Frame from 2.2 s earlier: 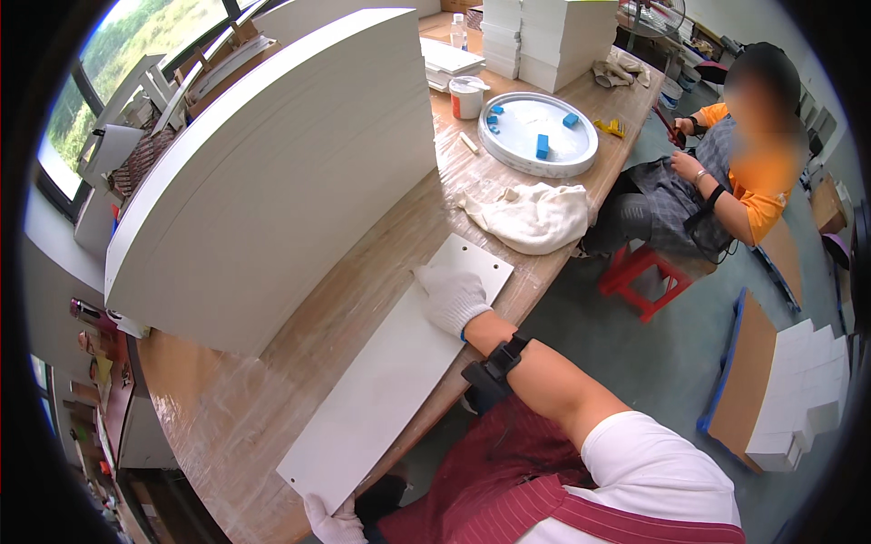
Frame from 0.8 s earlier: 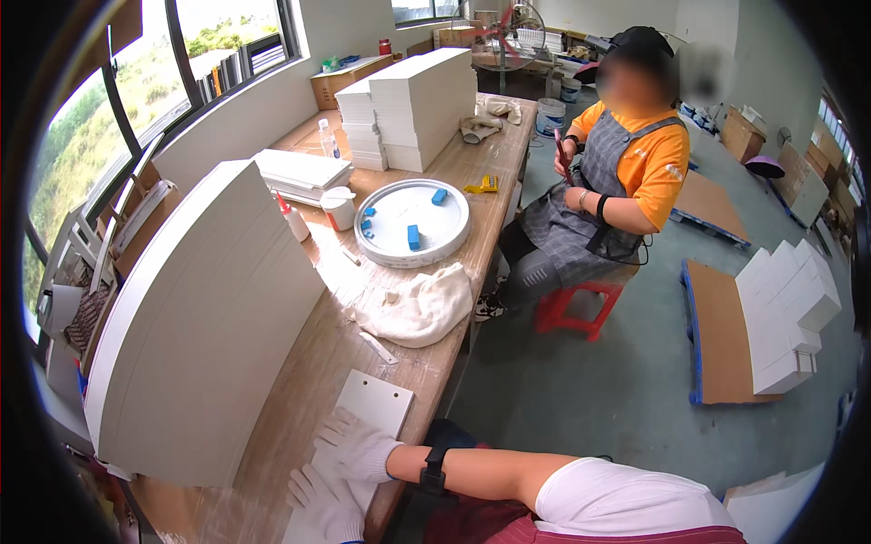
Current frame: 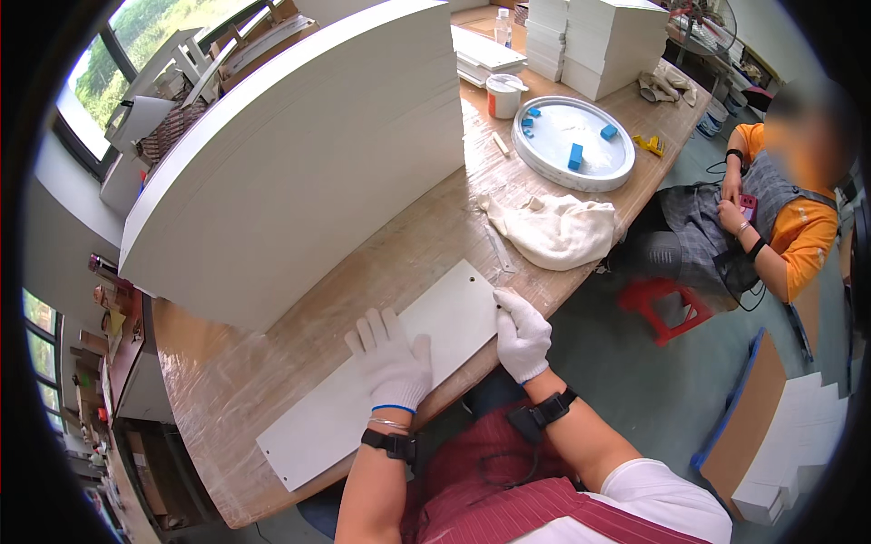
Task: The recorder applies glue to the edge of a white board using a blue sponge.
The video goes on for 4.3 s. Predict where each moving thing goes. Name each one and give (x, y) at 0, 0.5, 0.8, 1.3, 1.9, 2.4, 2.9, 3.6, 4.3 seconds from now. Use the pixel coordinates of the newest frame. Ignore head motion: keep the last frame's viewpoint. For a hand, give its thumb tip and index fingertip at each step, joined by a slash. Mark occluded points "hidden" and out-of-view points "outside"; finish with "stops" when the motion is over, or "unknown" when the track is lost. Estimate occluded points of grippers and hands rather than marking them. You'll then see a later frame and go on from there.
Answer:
blue sponge block: (576, 156) (576, 156) (576, 156) (580, 175) (584, 139) (577, 140) (578, 141) (577, 128) (609, 270)
left hand: (416, 341)/(381, 313) (497, 310)/(465, 270) (496, 309)/(465, 271) (494, 311)/(464, 273) (494, 312)/(464, 274) (495, 312)/(464, 273) (496, 310)/(466, 274) (497, 306)/(466, 271) (527, 357)/(515, 332)
right hand: (507, 309)/(501, 291) (598, 194)/(596, 183) (591, 191)/(594, 181) (592, 190)/(590, 166) (580, 142)/(587, 126) (574, 144)/(580, 133) (575, 142)/(581, 133) (583, 127)/(579, 129) (626, 264)/(603, 252)

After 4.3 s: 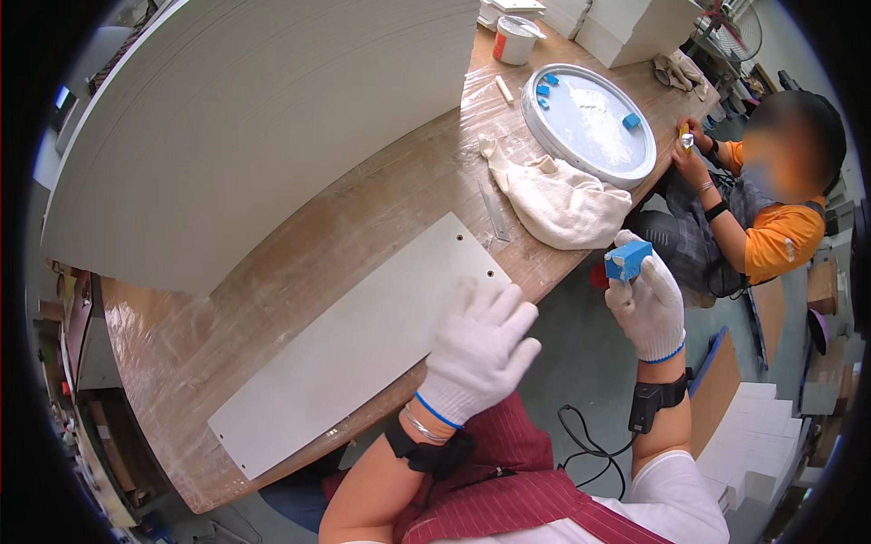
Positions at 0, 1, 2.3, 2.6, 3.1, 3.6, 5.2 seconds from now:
long white grooved board: (357, 347) (419, 376) (420, 377) (416, 375) (416, 376) (407, 380) (363, 371)
blue sponge block: (627, 260) (535, 287) (537, 278) (547, 295) (561, 348) (590, 358) (416, 385)
left hand: (521, 344)/(509, 315) (435, 370)/(396, 328) (438, 370)/(399, 329) (439, 365)/(397, 325) (429, 366)/(394, 324) (455, 421)/(439, 359) (260, 498)/(260, 478)
right hand: (645, 256)/(618, 236) (532, 299)/(537, 267) (536, 286)/(540, 255) (540, 302)/(548, 270) (557, 360)/(565, 330) (583, 371)/(599, 339) (416, 399)/(416, 359)

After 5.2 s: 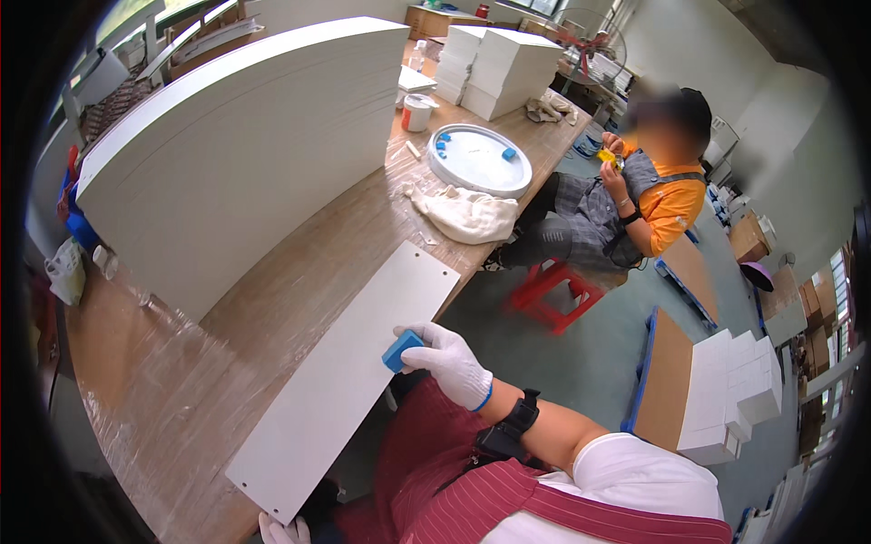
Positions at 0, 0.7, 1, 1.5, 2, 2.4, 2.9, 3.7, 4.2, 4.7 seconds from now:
long white grooved board: (347, 378) (325, 449) (331, 457) (327, 464) (350, 438) (363, 409) (362, 400) (353, 387) (358, 386) (374, 406)
blue sponge block: (401, 351) (355, 533) outside (331, 531) (249, 503) (260, 481) (431, 224) (479, 276) (437, 451) (452, 423)
left hand: (266, 520)/(262, 502) (253, 530)/(271, 485) (256, 534)/(274, 486) (293, 532)/(284, 492) (335, 522)/(300, 490) (320, 536)/(286, 501) (298, 540)/(264, 508) (270, 543)/(251, 522) (287, 543)/(265, 512) (312, 541)/(285, 512)
right hand: (406, 351)/(397, 330) (373, 528)/(327, 531) outside (347, 531)/(299, 529) (266, 510)/(220, 488) (277, 487)/(236, 461) (428, 233)/(434, 204) (477, 280)/(487, 260) (445, 454)/(420, 426) (468, 411)/(430, 412)

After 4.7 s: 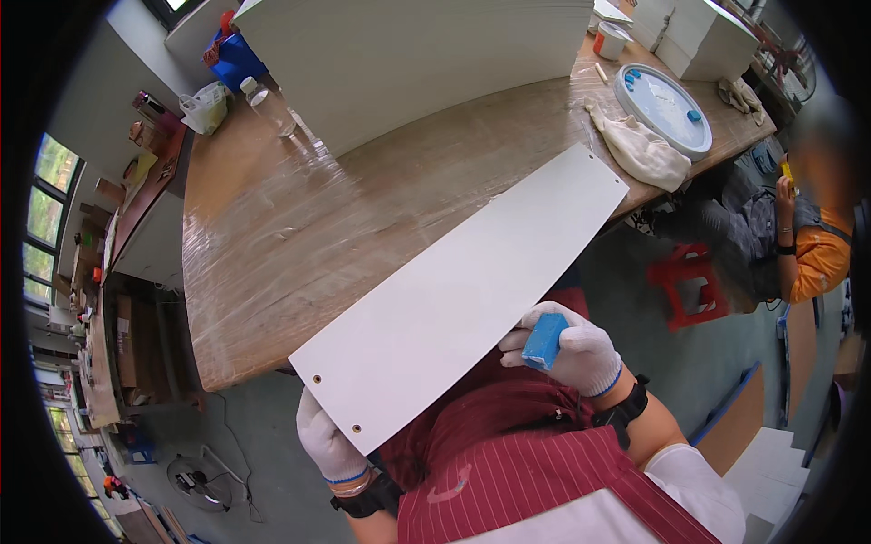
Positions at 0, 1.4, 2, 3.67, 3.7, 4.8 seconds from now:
long white grooved board: (476, 286) (443, 281) (452, 273) (440, 308) (435, 305) (459, 264)
blue sponge block: (544, 340) (366, 403) (270, 307) (473, 212) (501, 192) (584, 237)
left hand: (333, 399)/(326, 360) (274, 383)/(348, 330) (283, 377)/(351, 332) (273, 402)/(284, 388) (272, 405)/(284, 391) (288, 365)/(300, 342)
right hand: (567, 333)/(528, 319) (393, 412)/(337, 384) (292, 326)/(257, 304) (484, 206)/(462, 199) (513, 190)/(495, 183) (577, 248)/(594, 223)

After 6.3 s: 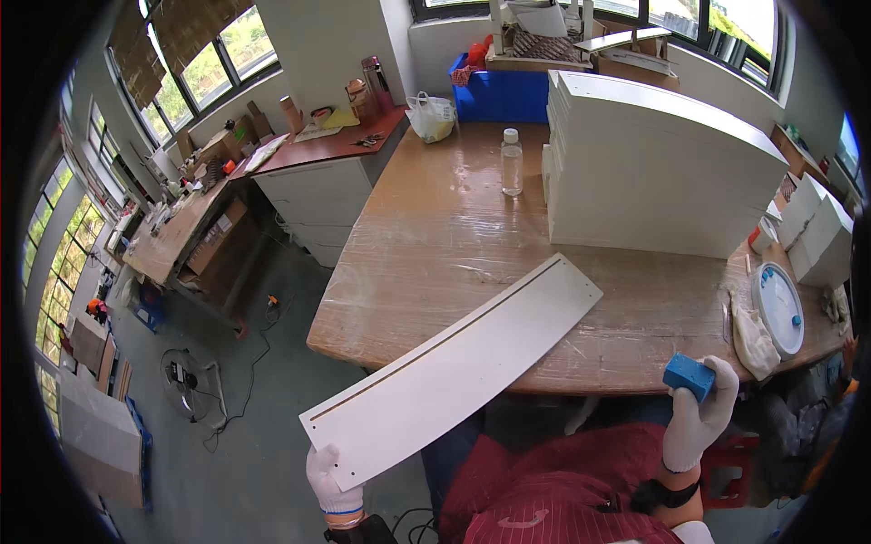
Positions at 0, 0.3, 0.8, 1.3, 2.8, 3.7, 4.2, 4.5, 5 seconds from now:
long white grooved board: (460, 370) (390, 286) (399, 218) stops
blue sponge block: (689, 377) (680, 364) (698, 375) (699, 366) (785, 296) stops
long white grooved board: (674, 106) (674, 106) (674, 106) (674, 106) (709, 110) (685, 113) (640, 275) (630, 366) (618, 380)
thin metal blade: (727, 321) (727, 321) (727, 321) (727, 321) (727, 321) (713, 373) (737, 383) (722, 368) (727, 363)
left hand: (335, 447)/(336, 417) (346, 393)/(342, 371) (362, 288)/(369, 286) (439, 154)/(415, 128) (537, 98)/(543, 80) (607, 119)/(601, 116) (438, 333)/(455, 322) (483, 379)/(495, 362) (478, 367)/(490, 370)
right hand: (679, 397)/(707, 364) (674, 383)/(699, 350) (689, 391)/(713, 363) (697, 370)/(717, 351) (781, 293)/(790, 290) (701, 378)/(705, 378) (720, 388)/(723, 382) (705, 385)/(707, 373) (711, 377)/(712, 370)

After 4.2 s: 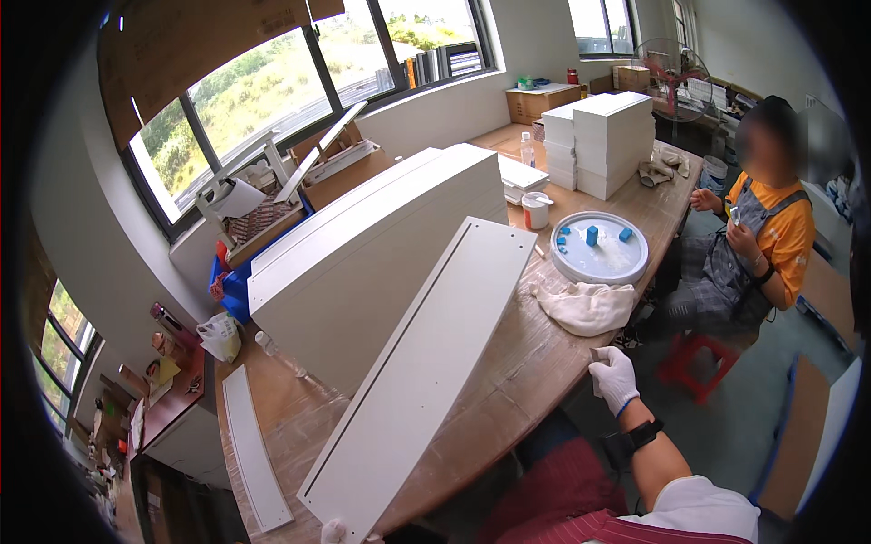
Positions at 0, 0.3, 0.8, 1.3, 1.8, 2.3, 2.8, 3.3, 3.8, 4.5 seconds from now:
long white grooved board: (422, 374) (484, 433) (492, 443) (493, 442) (497, 440) (487, 446) (486, 457) (499, 443) (504, 436) (509, 431)
thin metal blade: (597, 355) (541, 395) (571, 354) (521, 388) (540, 360) (490, 375) (516, 375) (382, 482) (389, 476) (378, 477)
left hand: (321, 520)/(329, 502) (380, 527)/(383, 507) (375, 518)/(388, 512) (366, 536)/(379, 529) (364, 536)/(377, 528) (370, 533)/(379, 525) (372, 528)/(398, 513) (383, 520)/(407, 504) (386, 516)/(407, 501) (392, 515)/(411, 501)
right hand: (590, 367)/(590, 358) (548, 408)/(542, 397) (571, 370)/(568, 363) (537, 398)/(532, 392) (551, 373)/(546, 364) (504, 387)/(501, 378) (526, 379)/(523, 371) (405, 488)/(397, 480) (415, 479)/(408, 470) (403, 478)/(397, 470)

